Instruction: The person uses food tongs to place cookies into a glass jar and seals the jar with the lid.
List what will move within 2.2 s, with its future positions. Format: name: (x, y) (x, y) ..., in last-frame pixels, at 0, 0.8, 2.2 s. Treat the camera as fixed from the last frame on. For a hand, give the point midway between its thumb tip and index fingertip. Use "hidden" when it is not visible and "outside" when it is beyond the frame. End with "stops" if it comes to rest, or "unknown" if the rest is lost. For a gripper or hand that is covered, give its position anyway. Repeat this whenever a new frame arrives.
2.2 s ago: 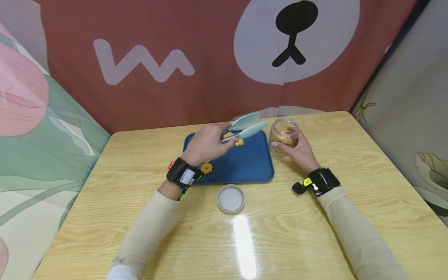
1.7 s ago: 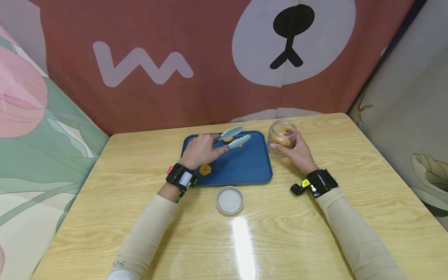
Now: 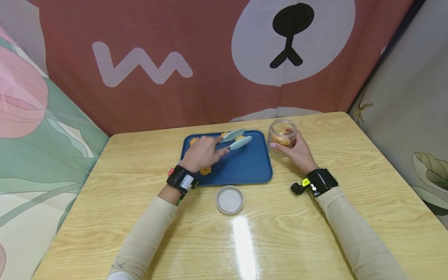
light blue food tongs: (224, 144) (243, 132) (253, 133)
flower-shaped cookie: (239, 138) (262, 123) hidden
left hand: (228, 146) (248, 132) (257, 134)

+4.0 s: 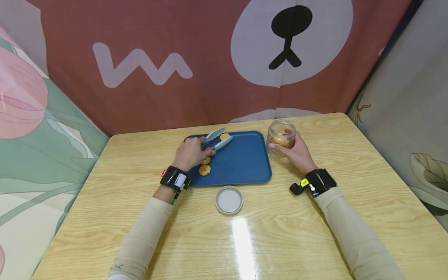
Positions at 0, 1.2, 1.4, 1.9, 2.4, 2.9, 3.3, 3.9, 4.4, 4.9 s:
light blue food tongs: (211, 145) (213, 141) (218, 137) (234, 130) (252, 129) (261, 127) (263, 127) (262, 126) (251, 124) (214, 136)
flower-shaped cookie: (225, 137) (229, 131) (235, 127) (256, 121) (275, 123) (282, 124) (283, 124) hidden hidden hidden
left hand: (212, 150) (218, 143) (223, 141) (240, 133) (258, 131) (265, 130) (262, 133) (267, 130) (256, 126) (222, 140)

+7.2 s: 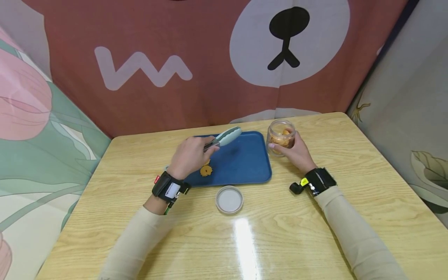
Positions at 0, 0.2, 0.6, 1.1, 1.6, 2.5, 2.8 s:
light blue food tongs: (214, 143) (218, 140) (227, 137) (241, 132) (255, 128) (261, 125) (259, 123)
flower-shaped cookie: (233, 134) (238, 131) (247, 128) (261, 123) (276, 120) (278, 131) (278, 131)
left hand: (219, 145) (224, 142) (233, 141) (246, 136) (259, 130) (265, 126) (263, 125)

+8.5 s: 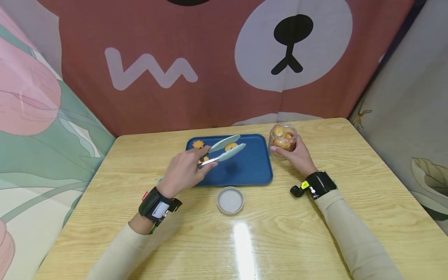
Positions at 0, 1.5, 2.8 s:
light blue food tongs: (213, 155) (263, 132) (266, 129)
round cookie with a center hole: (232, 147) (280, 127) hidden
left hand: (216, 157) (267, 133) (272, 129)

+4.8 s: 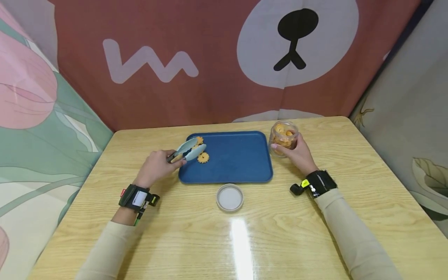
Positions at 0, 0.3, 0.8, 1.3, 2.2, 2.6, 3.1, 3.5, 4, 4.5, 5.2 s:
light blue food tongs: (178, 156) (182, 157) (182, 156) (185, 155) (213, 147) (232, 139) (252, 133) (263, 130) (266, 128) (267, 130) (266, 132)
flower-shaped cookie: (197, 149) (197, 149) (196, 146) (201, 145) (232, 136) (252, 129) (272, 124) (283, 122) (286, 121) (286, 126) (284, 126)
left hand: (184, 162) (186, 163) (186, 160) (188, 158) (218, 149) (237, 140) (257, 134) (268, 130) (270, 130) (272, 129) (267, 132)

